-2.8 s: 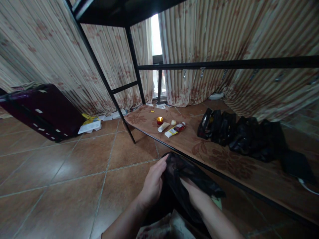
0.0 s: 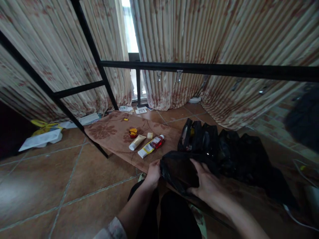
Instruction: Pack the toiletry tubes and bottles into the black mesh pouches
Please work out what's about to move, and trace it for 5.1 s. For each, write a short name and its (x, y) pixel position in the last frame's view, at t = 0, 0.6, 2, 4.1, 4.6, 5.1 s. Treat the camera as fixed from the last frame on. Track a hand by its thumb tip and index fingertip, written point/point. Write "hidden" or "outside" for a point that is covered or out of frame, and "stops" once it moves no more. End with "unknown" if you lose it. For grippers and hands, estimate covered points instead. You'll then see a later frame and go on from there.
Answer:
black mesh pouch: (185, 173) (185, 173) (184, 184) (179, 184) (170, 169) (193, 216)
left hand: (164, 160)/(167, 164) (169, 187)/(178, 173) (173, 189)/(168, 174) unknown
right hand: (191, 187)/(190, 159) (186, 188)/(187, 158) (201, 171)/(196, 169) (192, 192)/(184, 175) (180, 181)/(174, 168) (217, 228)/(193, 206)

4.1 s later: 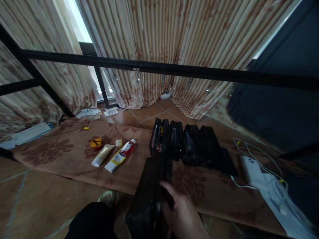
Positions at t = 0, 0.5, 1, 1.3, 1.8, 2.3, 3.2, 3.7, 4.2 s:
black mesh pouch: (151, 196) (142, 180) (164, 232) (156, 237) (164, 196) (161, 196) (160, 180) (162, 181) (163, 178)
right hand: (164, 201)/(156, 183) (153, 191)/(147, 177) (186, 236)/(164, 219) (178, 226)/(161, 219) (176, 173)/(166, 169) (172, 180)/(167, 181) (168, 199)/(153, 177) (167, 203)/(152, 182) (168, 203)/(152, 181)

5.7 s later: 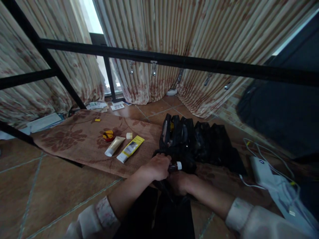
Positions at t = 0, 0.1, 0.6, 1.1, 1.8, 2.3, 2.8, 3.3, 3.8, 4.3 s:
black mesh pouch: (177, 171) (176, 172) (180, 165) (184, 172) (175, 171) (162, 171) (160, 172) (163, 169) stops
dark red bottle with white cap: (173, 166) (172, 164) (167, 166) (162, 168) stops
left hand: (165, 173)/(170, 164) (164, 170)/(169, 162) (168, 168)/(174, 156) (172, 179)/(173, 166) (164, 189)/(172, 193) (156, 184)/(164, 180) (160, 187)/(165, 177) (162, 191)/(169, 185) (163, 193)/(169, 188) (162, 194)/(168, 190)
right hand: (174, 193)/(168, 188) (175, 194)/(169, 188) (183, 196)/(173, 175) (231, 202)/(220, 191) (182, 158)/(177, 154) (175, 155)/(171, 151) (174, 168)/(169, 165) (174, 174)/(171, 163) stops

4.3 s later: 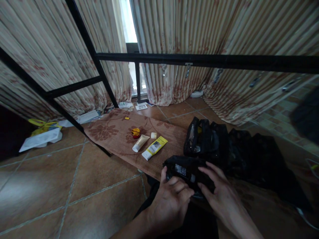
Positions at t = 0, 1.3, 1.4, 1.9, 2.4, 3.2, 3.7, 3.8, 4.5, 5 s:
black mesh pouch: (188, 174) (196, 175) (196, 174) (197, 174) (193, 171) (202, 177) (198, 177) (197, 178) (186, 174) (195, 177)
left hand: (190, 199)/(196, 197) (188, 194)/(197, 194) (189, 193)/(198, 192) (196, 192)/(199, 189) (195, 187)/(196, 185) (202, 189)/(204, 192) (198, 199)/(202, 199) (197, 200)/(203, 200) (189, 199)/(190, 203) (188, 193)/(193, 188)
right hand: (203, 181)/(199, 169) (240, 192)/(233, 185) (242, 196)/(235, 189) (255, 207)/(243, 200) (242, 202)/(232, 195) (238, 201)/(229, 194) (241, 201)/(234, 196) (245, 202)/(238, 198) (198, 170)/(196, 156) (199, 194)/(196, 184)

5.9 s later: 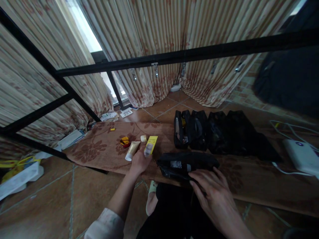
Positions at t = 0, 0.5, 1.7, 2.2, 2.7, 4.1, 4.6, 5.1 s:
black mesh pouch: (187, 166) (190, 167) (194, 164) (195, 166) (194, 167) (193, 168) (196, 168) (190, 168)
yellow tube with white cap: (150, 147) (153, 151) (163, 153) (168, 155) (177, 167) (186, 173) (190, 170) (188, 171)
left hand: (151, 154)/(148, 148) (147, 158)/(155, 149) (157, 146)/(164, 139) (158, 145)/(169, 143) (173, 165)/(175, 163) (172, 167)/(173, 168) (179, 165)/(177, 165) (175, 169)/(175, 173)
right hand: (193, 182)/(188, 176) (194, 181)/(188, 176) (195, 182)/(189, 176) (194, 184)/(188, 176) (203, 188)/(199, 178) (204, 185)/(199, 178) (204, 185)/(199, 180) (202, 188)/(200, 180)

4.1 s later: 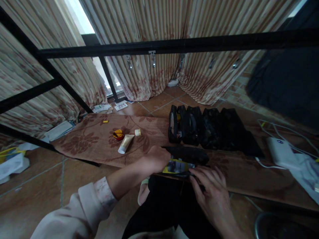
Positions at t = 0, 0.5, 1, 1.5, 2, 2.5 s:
left hand: (164, 160)/(165, 162) (171, 158)/(170, 159) (167, 162)/(167, 165) (141, 146)/(143, 145) (126, 149)/(119, 144) (126, 152)/(120, 144)

